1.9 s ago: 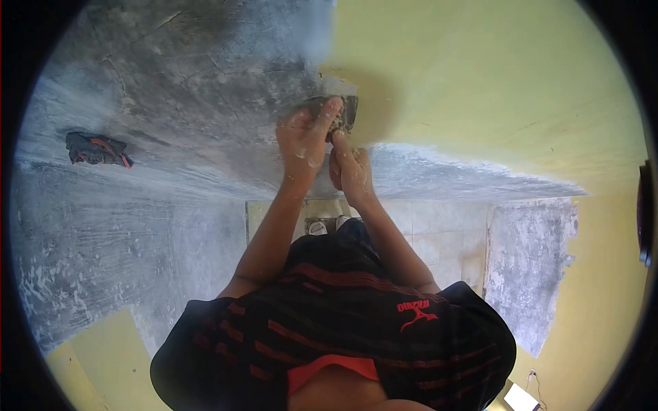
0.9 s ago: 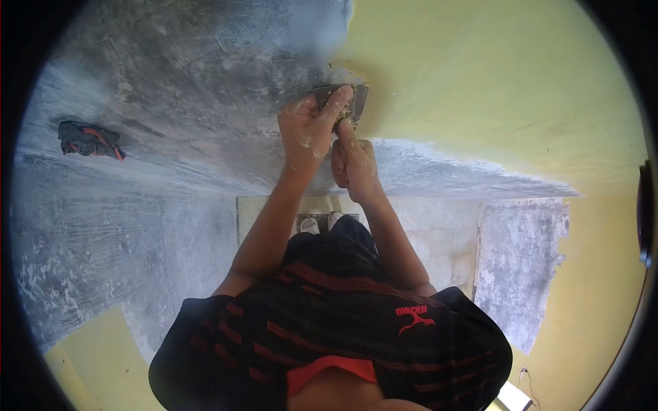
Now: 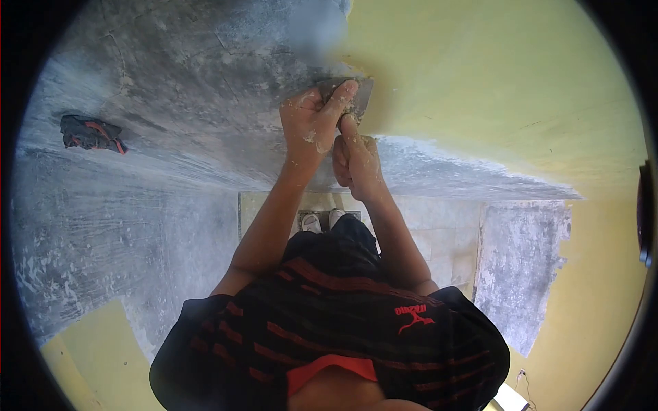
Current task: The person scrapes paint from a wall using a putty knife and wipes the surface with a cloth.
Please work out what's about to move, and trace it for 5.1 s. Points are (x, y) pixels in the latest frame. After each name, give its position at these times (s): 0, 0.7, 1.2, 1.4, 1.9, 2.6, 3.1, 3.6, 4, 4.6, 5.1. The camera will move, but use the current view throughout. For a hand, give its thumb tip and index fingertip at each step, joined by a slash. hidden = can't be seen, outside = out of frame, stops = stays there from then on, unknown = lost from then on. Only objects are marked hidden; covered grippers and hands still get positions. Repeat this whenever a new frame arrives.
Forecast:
left hand: (350, 89)/(350, 91) (349, 89)/(350, 88) (347, 86)/(349, 88) (348, 80)/(349, 80) (351, 81)/(353, 87) (348, 83)/(351, 86) (349, 80)/(352, 82) (346, 74)/(349, 74) (345, 84)/(348, 85) (315, 135)/(309, 118) (337, 132)/(357, 121)
right hand: (350, 116)/(348, 156) (357, 127)/(346, 160) (354, 121)/(343, 154) (353, 119)/(344, 152) (354, 119)/(348, 153) (350, 121)/(347, 153) (350, 121)/(346, 153) (354, 109)/(345, 145) (347, 119)/(342, 154) (358, 123)/(341, 150) (352, 131)/(340, 156)

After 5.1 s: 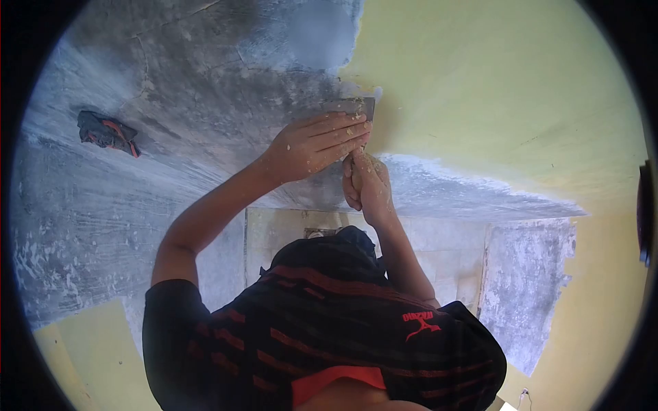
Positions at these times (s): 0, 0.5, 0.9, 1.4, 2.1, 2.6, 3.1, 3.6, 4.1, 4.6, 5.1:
metal putty knife: (358, 119) (355, 125) (353, 125) (351, 117) (352, 113) (354, 106) (355, 118) (354, 114) (354, 111) (354, 110) (356, 117)
left hand: (345, 148)/(365, 137) (351, 145)/(365, 137) (350, 143)/(364, 136) (350, 137)/(364, 128) (355, 136)/(368, 124) (358, 129)/(371, 117) (356, 136)/(372, 129) (357, 136)/(371, 125) (357, 131)/(372, 120) (357, 128)/(374, 121) (359, 135)/(372, 129)
right hand: (360, 147)/(347, 171) (367, 143)/(348, 170) (364, 141)/(345, 172) (365, 135)/(344, 165) (367, 131)/(346, 161) (370, 124)/(349, 157) (367, 135)/(351, 170) (368, 133)/(347, 169) (367, 127)/(346, 161) (367, 127)/(347, 162) (365, 138)/(350, 170)

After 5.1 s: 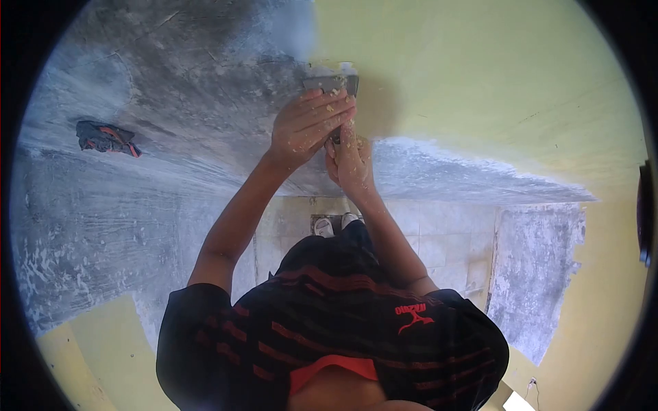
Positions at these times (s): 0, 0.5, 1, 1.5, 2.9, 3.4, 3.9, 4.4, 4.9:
metal putty knife: (335, 101) (343, 129) (344, 125) (351, 127) (344, 124) (345, 123) (348, 123) (342, 121) (349, 111)
left hand: (338, 119)/(351, 112) (344, 148)/(356, 140) (342, 144)/(354, 137) (351, 146)/(359, 138) (341, 145)/(352, 137) (341, 143)/(355, 135) (346, 142)/(356, 135) (341, 142)/(351, 135) (344, 135)/(357, 126)
right hand: (346, 121)/(334, 155) (354, 145)/(343, 171) (352, 142)/(340, 169) (358, 143)/(356, 171) (349, 142)/(338, 168) (350, 141)/(341, 169) (354, 140)/(346, 167) (347, 141)/(338, 168) (352, 132)/(342, 164)

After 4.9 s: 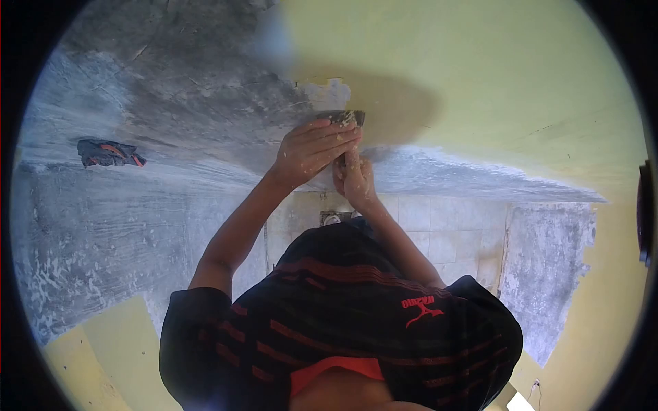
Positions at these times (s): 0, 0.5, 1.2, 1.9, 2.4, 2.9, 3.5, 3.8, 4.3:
metal putty knife: (347, 123) (341, 130) (338, 126) (337, 107) (340, 127) (337, 109) (338, 121) (337, 121) (346, 93)
left hand: (341, 149)/(354, 140) (340, 156)/(351, 146) (340, 149)/(352, 141) (341, 130)/(351, 123) (338, 151)/(351, 143) (340, 135)/(354, 125) (336, 146)/(351, 137) (337, 145)/(351, 135) (345, 120)/(360, 109)
right hand: (350, 144)/(342, 177) (346, 150)/(343, 183) (345, 148)/(341, 179) (346, 129)/(339, 162) (345, 149)/(339, 180) (346, 130)/(340, 166) (342, 143)/(339, 175) (343, 143)/(340, 174) (352, 118)/(349, 156)

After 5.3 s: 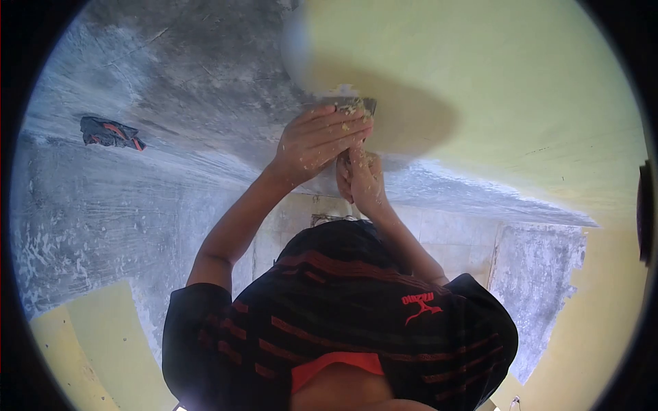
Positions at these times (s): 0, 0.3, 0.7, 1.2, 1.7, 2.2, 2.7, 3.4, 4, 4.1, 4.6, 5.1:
metal putty knife: (352, 114) (348, 124) (347, 123) (347, 122) (351, 124) (375, 140) (380, 140) (381, 139) (382, 142) (386, 144) (378, 140) (364, 134)
left hand: (349, 141)/(365, 133) (346, 148)/(360, 142) (346, 147)/(360, 140) (347, 148)/(361, 138) (351, 148)/(363, 140) (379, 160)/(384, 144) (387, 164)/(387, 140) (385, 159)/(386, 137) (388, 162)/(389, 140) (387, 162)/(388, 142) (378, 155)/(379, 135) (376, 156)/(372, 130)
right hand: (354, 139)/(348, 176) (351, 150)/(344, 183) (349, 146)/(343, 181) (351, 146)/(345, 181) (357, 148)/(350, 178) (390, 177)/(389, 164) (395, 170)/(396, 158) (396, 165)/(395, 154) (395, 171)/(394, 161) (398, 171)/(397, 164) (392, 167)/(389, 157) (385, 163)/(383, 155)

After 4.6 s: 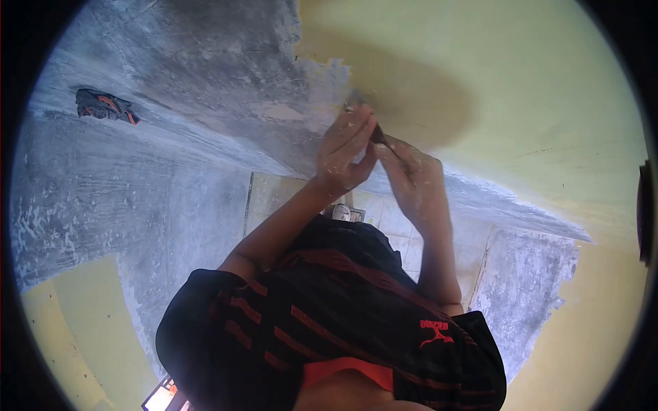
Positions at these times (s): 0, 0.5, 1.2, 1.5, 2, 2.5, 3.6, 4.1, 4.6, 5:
metal putty knife: (370, 122) (355, 114) (368, 121) (365, 120) (379, 126) (377, 125) (378, 127) (380, 127) (363, 126) (343, 134)
left hand: (370, 138)/(371, 117) (367, 139)/(364, 110) (368, 147)/(373, 119) (365, 146)/(372, 119) (371, 146)/(379, 120) (376, 147)/(383, 123) (377, 148)/(385, 128) (375, 145)/(382, 124) (360, 145)/(365, 120) (176, 125)/(151, 116)
right hand: (382, 151)/(381, 141) (375, 146)/(374, 138) (380, 145)/(380, 140) (377, 148)/(375, 144) (394, 153)/(391, 146) (390, 155)/(390, 149) (388, 153)/(388, 143) (392, 155)/(391, 148) (376, 150)/(377, 149) (360, 158)/(360, 168)

